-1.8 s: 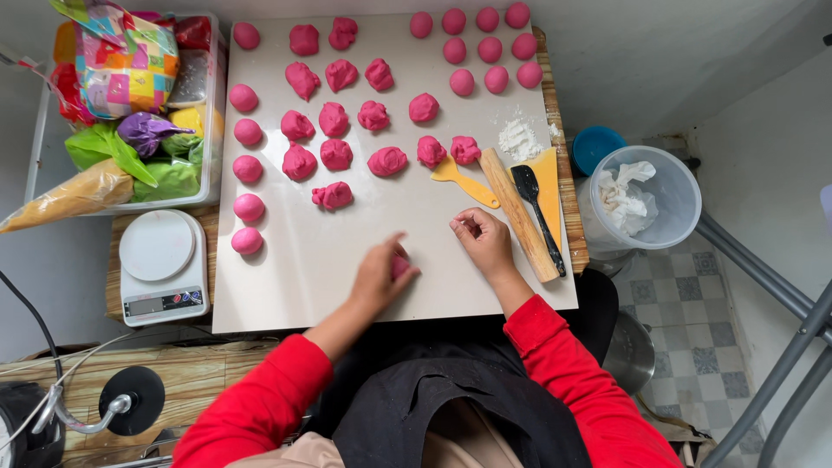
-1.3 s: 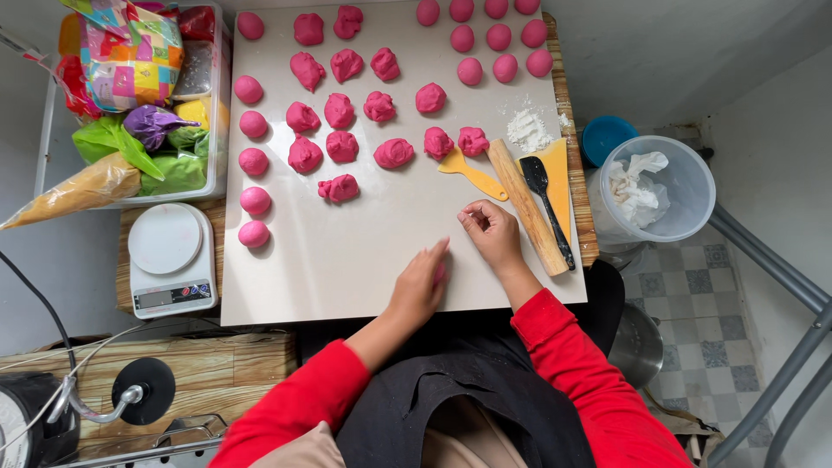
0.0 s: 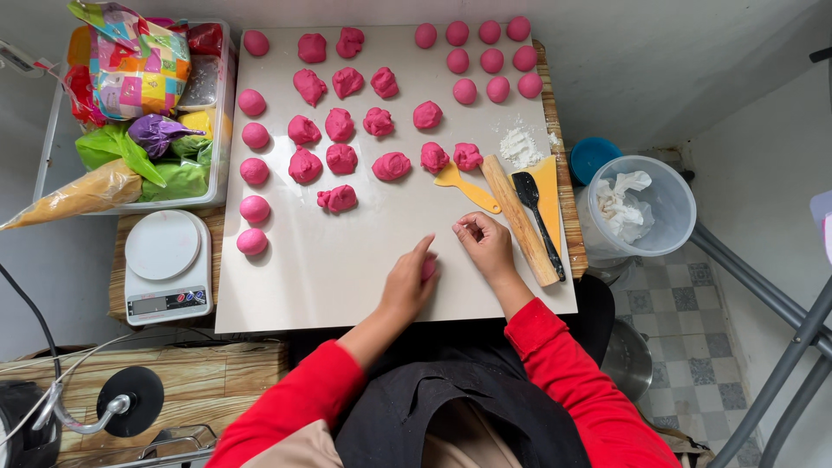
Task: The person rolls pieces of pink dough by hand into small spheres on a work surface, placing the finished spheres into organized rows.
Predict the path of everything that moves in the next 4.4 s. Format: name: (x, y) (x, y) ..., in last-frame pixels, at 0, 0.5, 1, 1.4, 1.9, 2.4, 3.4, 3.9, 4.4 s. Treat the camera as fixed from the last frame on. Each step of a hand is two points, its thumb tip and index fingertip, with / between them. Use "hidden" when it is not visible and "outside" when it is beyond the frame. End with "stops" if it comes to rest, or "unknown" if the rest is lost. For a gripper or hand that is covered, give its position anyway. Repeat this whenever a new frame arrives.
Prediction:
pink dough piece: (428, 266) (427, 252) (407, 254) (391, 255) (405, 264) (427, 252) (427, 262) (424, 260) (437, 52)
left hand: (434, 277)/(430, 237) (433, 251)/(427, 215) (430, 221)/(405, 183) (406, 261)/(387, 216) (418, 274)/(393, 228) (442, 258)/(413, 212) (438, 277)/(405, 218) (420, 274)/(439, 224) (438, 64)/(430, 13)

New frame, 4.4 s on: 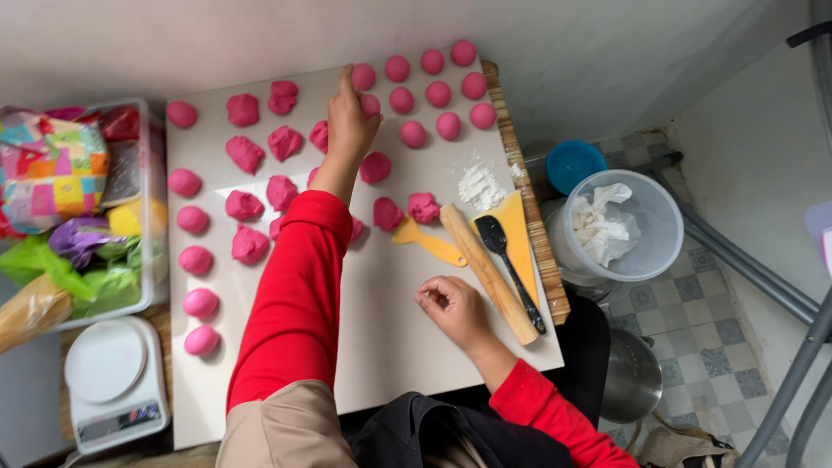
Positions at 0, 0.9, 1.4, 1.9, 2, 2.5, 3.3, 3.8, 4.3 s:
pink dough piece: (321, 135) (323, 136) (351, 319) (349, 337) (349, 337) (349, 337) (349, 337) (328, 363) hidden
left hand: (371, 117)/(350, 66) (328, 145)/(317, 129) (372, 323)/(345, 298) (306, 333)/(314, 303) (298, 332)/(313, 304) (293, 346)/(318, 291) (401, 357)/(408, 341) (355, 347)/(329, 361) (379, 276)/(363, 284)
right hand: (418, 297)/(423, 294) (418, 298)/(422, 297) (416, 300)/(420, 296) (448, 205)/(468, 186) (449, 210)/(469, 191) (368, 307)/(365, 312) (436, 266)/(428, 229) (390, 319)/(381, 312) (388, 309)/(379, 305)

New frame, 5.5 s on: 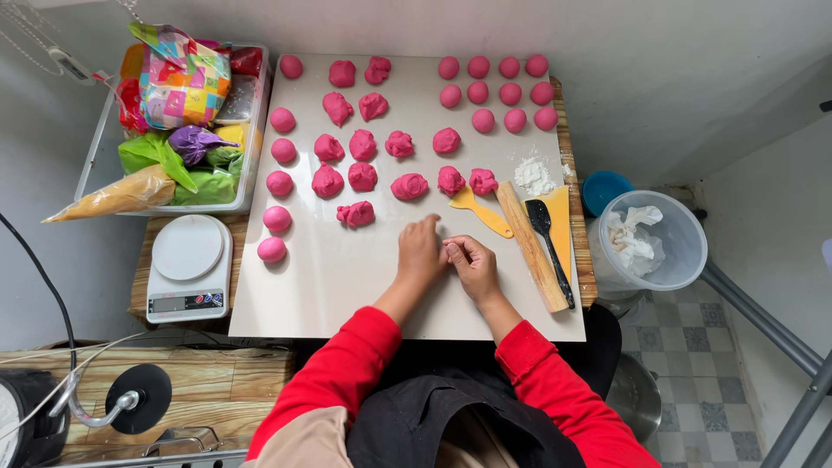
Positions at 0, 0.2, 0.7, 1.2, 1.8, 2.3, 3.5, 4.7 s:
pink dough piece: hidden (416, 284) (422, 273) (429, 262) (431, 287) hidden (409, 277) (416, 296)
left hand: (443, 245)/(437, 218) (427, 284)/(425, 259) (437, 273)/(435, 242) (433, 263)/(431, 229) (439, 289)/(438, 254) (438, 257)/(438, 224) (419, 276)/(414, 241) (427, 301)/(421, 262)

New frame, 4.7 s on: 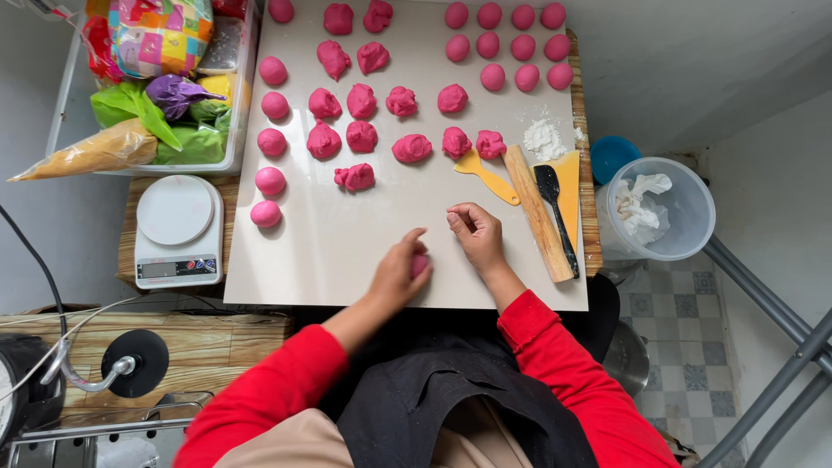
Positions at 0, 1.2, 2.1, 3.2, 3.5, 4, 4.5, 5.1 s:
pink dough piece: (419, 265) (387, 241) (421, 239) outside (431, 10) (425, 15) stops
pink dough piece: (452, 99) (452, 99) (452, 99) (452, 99) (452, 99) (466, 88) (395, 247) hidden
left hand: (430, 270)/(424, 230) (400, 240)/(384, 199) (447, 247)/(416, 197) (432, 10)/outside (432, 20)/outside (468, 95)/(466, 88) (411, 256)/(394, 240) (433, 256)/(420, 255)
right hand: (448, 213)/(447, 212) (447, 215)/(448, 212) (445, 219)/(451, 211) (458, 209)/(460, 206) (465, 205)/(468, 202) (462, 202)/(462, 201) (460, 208)/(459, 205) (457, 209)/(458, 209)

